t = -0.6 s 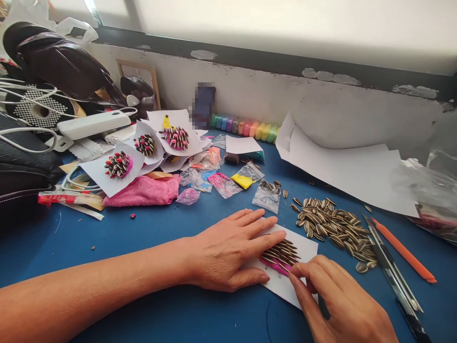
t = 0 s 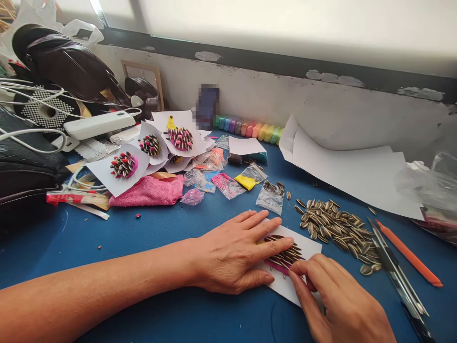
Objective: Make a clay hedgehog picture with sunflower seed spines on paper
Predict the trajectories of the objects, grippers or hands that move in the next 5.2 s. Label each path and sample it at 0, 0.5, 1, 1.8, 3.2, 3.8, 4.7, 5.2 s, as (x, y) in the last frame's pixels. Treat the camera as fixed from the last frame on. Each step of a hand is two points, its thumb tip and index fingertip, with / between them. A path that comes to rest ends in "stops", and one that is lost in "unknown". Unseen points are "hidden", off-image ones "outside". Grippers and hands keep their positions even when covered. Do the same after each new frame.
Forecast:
striped sunflower seed: hidden hidden hidden hidden (347, 248) (303, 275) (293, 269) (293, 268)
left hand: (278, 286)/(292, 244) (276, 284)/(295, 243) (275, 286)/(295, 243) (273, 284)/(296, 245) (274, 279)/(293, 239) (272, 280)/(290, 241) (275, 281)/(296, 259) (274, 280)/(297, 259)
right hand: (293, 275)/(293, 280) (294, 274)/(292, 279) (290, 268)/(288, 275) (329, 257)/(325, 262) (356, 251)/(352, 258) (317, 285)/(308, 282) (303, 281)/(294, 278) (302, 279)/(295, 278)

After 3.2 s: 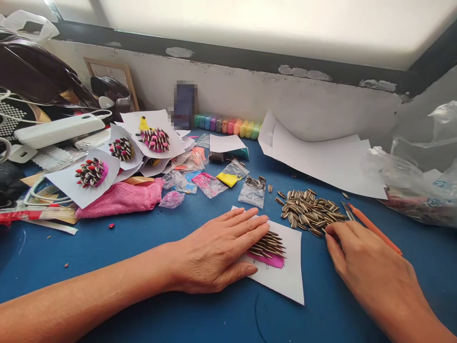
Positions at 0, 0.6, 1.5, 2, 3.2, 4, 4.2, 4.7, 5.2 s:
striped sunflower seed: (323, 231) (282, 262) (274, 257) (274, 257) hidden hidden hidden hidden hidden
striped sunflower seed: hidden hidden hidden hidden (312, 231) (316, 241) (317, 244) (320, 251) (316, 248)
left hand: (256, 270)/(273, 229) (254, 271)/(271, 231) (256, 272)/(276, 247) (255, 271)/(277, 248) (254, 272)/(274, 230) (245, 229)/(241, 238) (242, 227)/(255, 221) (253, 259)/(266, 218) (250, 272)/(273, 224)
right hand: (331, 233)/(328, 240) (294, 270)/(286, 268) (282, 267)/(276, 266) (281, 266)/(276, 266) (317, 232)/(317, 237) (320, 234)/(318, 240) (323, 238)/(318, 240) (330, 247)/(315, 246) (321, 247)/(322, 256)

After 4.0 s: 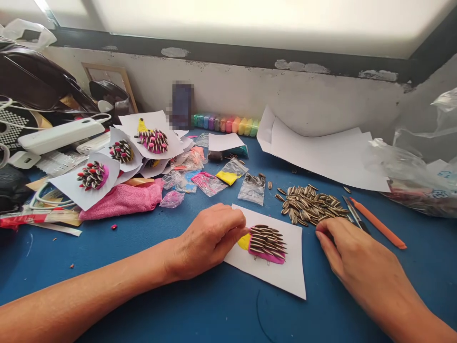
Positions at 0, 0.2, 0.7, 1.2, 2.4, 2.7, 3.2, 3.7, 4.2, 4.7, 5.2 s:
striped sunflower seed: (317, 236) (318, 239) (321, 246) (317, 243) (286, 246) (314, 233) hidden hidden hidden hidden hidden
left hand: (244, 226)/(241, 235) (242, 225)/(254, 217) (253, 255)/(265, 215) (251, 268)/(272, 220) (250, 267)/(273, 231) stops
right hand: (320, 229)/(319, 235) (324, 233)/(319, 235) (331, 242)/(316, 242) (322, 242)/(323, 251) (297, 251)/(291, 252) (321, 237)/(318, 240) (307, 227)/(299, 221) (311, 225)/(311, 232) (309, 222)/(301, 214) (316, 220)/(311, 219) (314, 236)/(310, 240)

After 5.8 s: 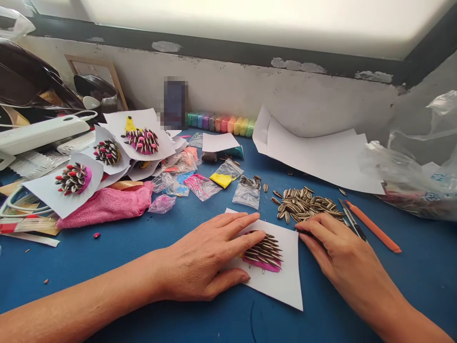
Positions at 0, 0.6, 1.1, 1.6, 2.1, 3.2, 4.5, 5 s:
striped sunflower seed: hidden hidden hidden hidden hidden (290, 255) (278, 252) (281, 256)
left hand: (245, 276)/(266, 237) (244, 275)/(265, 236) (245, 275)/(266, 236) (245, 275)/(265, 236) (244, 278)/(264, 237) (247, 275)/(268, 240) (247, 272)/(269, 248) (247, 273)/(270, 246)
right hand: (301, 230)/(294, 229) (311, 235)/(310, 237) (305, 222)/(296, 216) (303, 224)/(301, 228) (310, 254)/(316, 261) (298, 260)/(295, 260) (290, 262)/(283, 270) (289, 265)/(285, 268)

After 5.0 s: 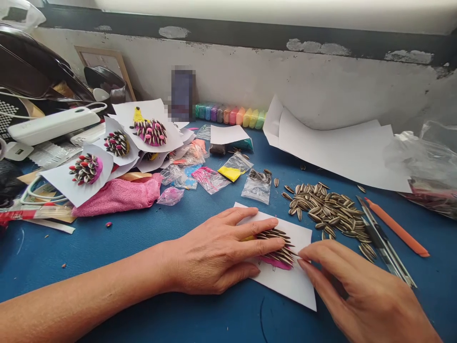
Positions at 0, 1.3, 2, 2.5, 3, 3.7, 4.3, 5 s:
left hand: (258, 271)/(283, 244) (258, 273)/(280, 238) (257, 272)/(283, 239) (258, 273)/(283, 240) (258, 273)/(282, 240) (255, 272)/(283, 228) stops
right hand: (303, 264)/(298, 268) (299, 263)/(309, 274) (306, 259)/(302, 257) (302, 258)/(297, 256) (300, 261)/(287, 252) (313, 257)/(290, 235) (327, 248)/(306, 231) (344, 237)/(333, 239)

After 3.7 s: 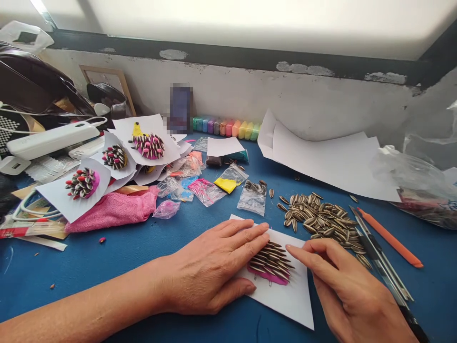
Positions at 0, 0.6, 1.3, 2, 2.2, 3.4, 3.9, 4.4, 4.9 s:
left hand: (250, 288)/(277, 241) (252, 288)/(275, 239) (248, 287)/(276, 242) (249, 290)/(275, 245) (251, 292)/(274, 246) (251, 288)/(273, 249) (250, 285)/(274, 251) (251, 284)/(276, 255) (252, 285)/(275, 258)
right hand: (308, 271)/(285, 248) (320, 261)/(300, 243) (337, 249)/(328, 250) (323, 238)/(322, 249) (325, 239)/(321, 246) (302, 283)/(299, 284) (300, 282)/(297, 279) (299, 278)/(294, 282) (296, 275)/(291, 284)

